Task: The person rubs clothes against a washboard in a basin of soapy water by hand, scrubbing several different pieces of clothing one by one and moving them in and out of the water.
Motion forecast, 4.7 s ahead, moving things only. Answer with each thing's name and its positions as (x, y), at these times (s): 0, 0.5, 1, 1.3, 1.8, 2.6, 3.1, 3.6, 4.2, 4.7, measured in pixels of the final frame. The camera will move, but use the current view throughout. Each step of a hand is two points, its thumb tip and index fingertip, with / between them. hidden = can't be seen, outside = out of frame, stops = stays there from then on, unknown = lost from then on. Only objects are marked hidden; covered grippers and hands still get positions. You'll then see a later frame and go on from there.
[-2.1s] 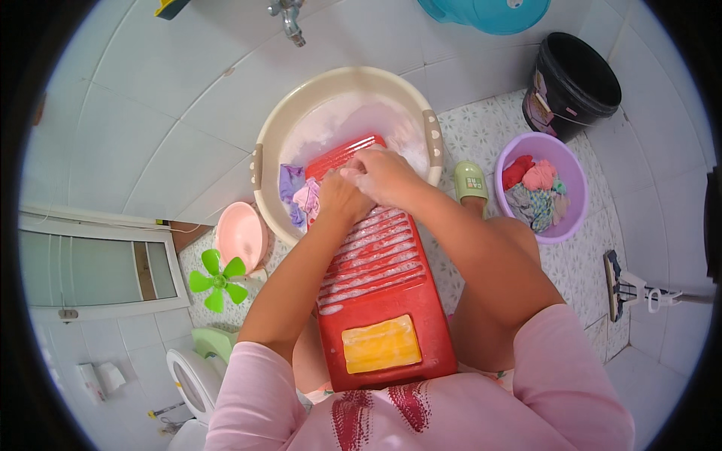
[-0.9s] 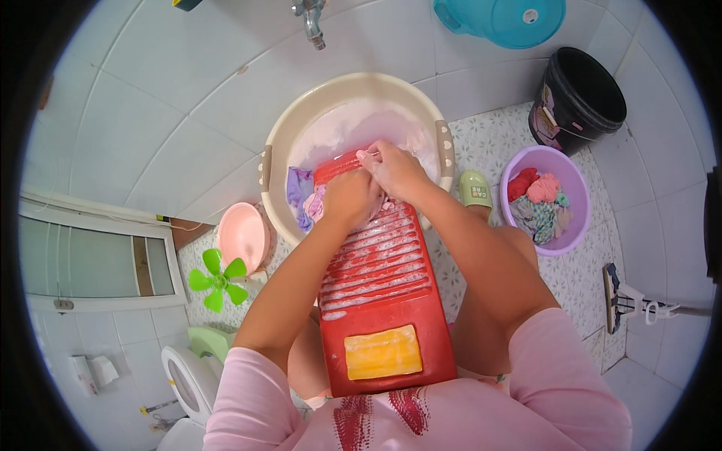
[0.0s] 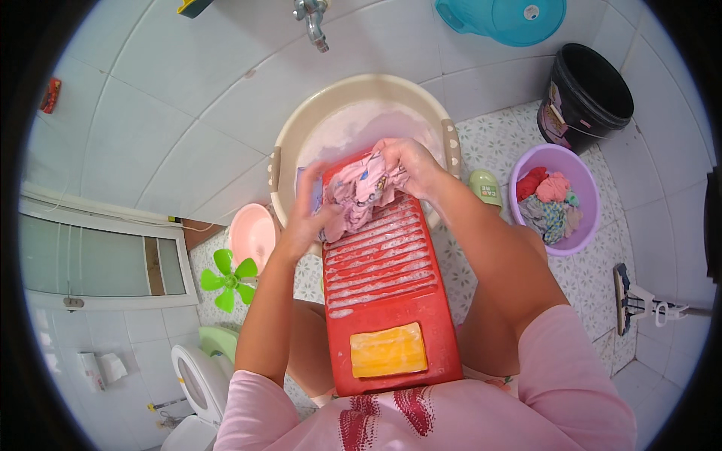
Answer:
pink patterned garment: (361, 192) (335, 197) (362, 222) (356, 196) (361, 202) (356, 196) (357, 200) (357, 192) (359, 189) (340, 220)
left hand: (329, 199)/(315, 171) (306, 197)/(295, 153) (338, 258)/(335, 240) (347, 204)/(339, 194) (363, 226)/(360, 212) (357, 208)/(349, 191) (355, 198)/(344, 185) (352, 187)/(337, 180) (350, 186)/(337, 180) (321, 182)/(345, 192)
right hand: (384, 161)/(373, 157) (352, 158)/(344, 171) (374, 199)/(378, 191) (362, 184)/(367, 170) (362, 187)/(372, 177) (358, 175)/(370, 171) (365, 173)/(375, 167) (367, 175)/(373, 167) (378, 172)/(381, 163) (361, 230)/(360, 196)

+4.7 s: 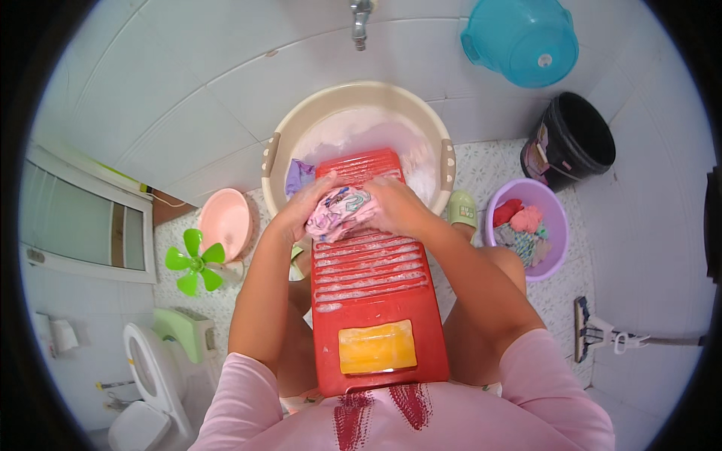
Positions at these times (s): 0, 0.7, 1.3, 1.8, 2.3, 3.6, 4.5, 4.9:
pink patterned garment: (341, 212) (363, 218) (358, 218) (353, 213) (345, 185) (376, 184) (361, 234) (355, 219)
left hand: (332, 171)/(351, 186) (354, 210)/(353, 195) (344, 216)/(341, 203) (343, 204)/(336, 195) (324, 160)/(329, 171) (330, 164)/(332, 167) (329, 171)/(328, 171) (328, 172)/(327, 171)
right hand: (359, 225)/(363, 193) (366, 233)/(371, 202) (362, 231)/(369, 195) (359, 234)/(366, 195) (353, 199)/(348, 178) (374, 175)/(384, 161) (368, 236)/(371, 218) (359, 221)/(366, 206)

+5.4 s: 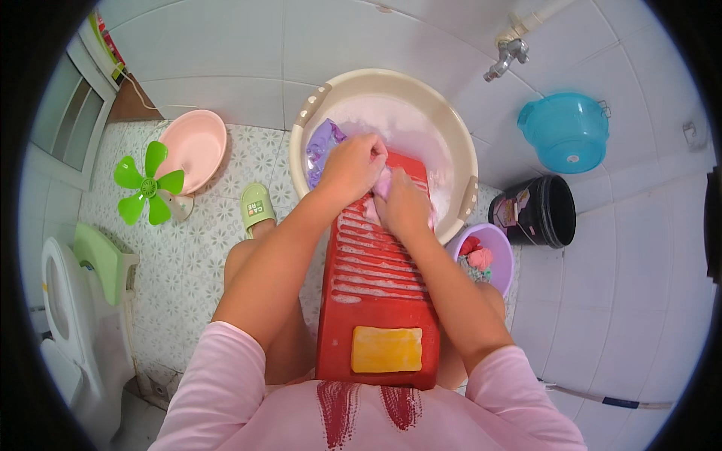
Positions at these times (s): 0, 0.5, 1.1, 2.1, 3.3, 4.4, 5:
pink patterned garment: (380, 192) (385, 180) (382, 190) (395, 205) (411, 234) (394, 225) (406, 234)
left hand: (381, 159)/(377, 156) (385, 158)/(381, 155) (385, 159)/(382, 156) (393, 189)/(386, 180) (408, 239)/(413, 218) (386, 220)/(381, 213) (401, 227)/(393, 217)
right hand: (380, 194)/(394, 183) (393, 177)/(404, 168) (386, 187)/(396, 176) (414, 206)/(413, 193) (421, 202)/(418, 198) (412, 196)/(411, 196) (413, 244)/(415, 225)

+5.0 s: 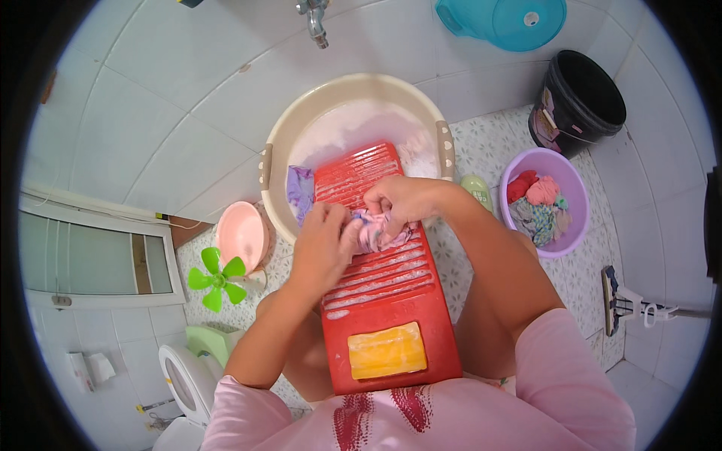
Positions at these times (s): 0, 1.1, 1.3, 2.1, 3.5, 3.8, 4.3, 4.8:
pink patterned garment: (373, 230) (368, 209) (358, 235) (355, 199) (365, 198) (332, 174) (360, 142) (362, 120)
left hand: (359, 228)/(348, 223) (353, 220)/(340, 210) (323, 248)/(319, 234) (356, 214)/(344, 218) (363, 202)/(348, 192) (298, 159)/(310, 160) (310, 168)/(308, 159) (311, 173)/(313, 164)
right hand: (390, 234)/(384, 215) (383, 192)/(388, 179) (394, 242)/(397, 236) (393, 212)/(392, 198) (370, 201)/(376, 190) (374, 151)/(380, 140) (362, 148)/(359, 128) (373, 122)/(381, 113)

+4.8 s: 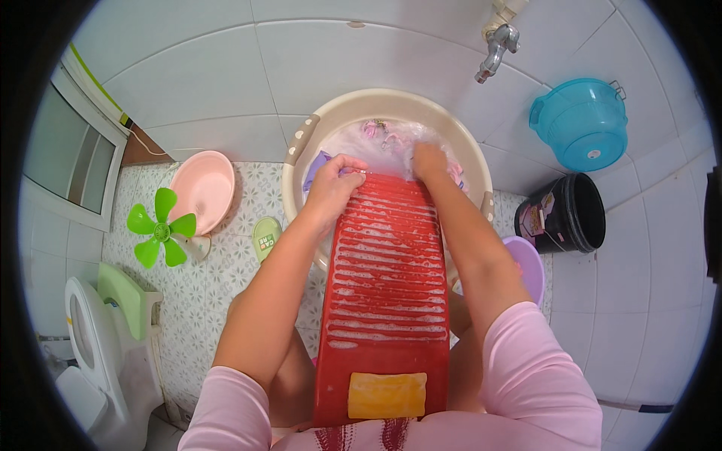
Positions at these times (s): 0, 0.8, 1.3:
pink patterned garment: (400, 143) (389, 157) (388, 166)
left hand: (362, 178)/(364, 168) (346, 151)/(336, 147) (354, 155)/(352, 141)
right hand: (411, 151)/(420, 147) (411, 117)/(392, 124) (404, 163)/(408, 151)

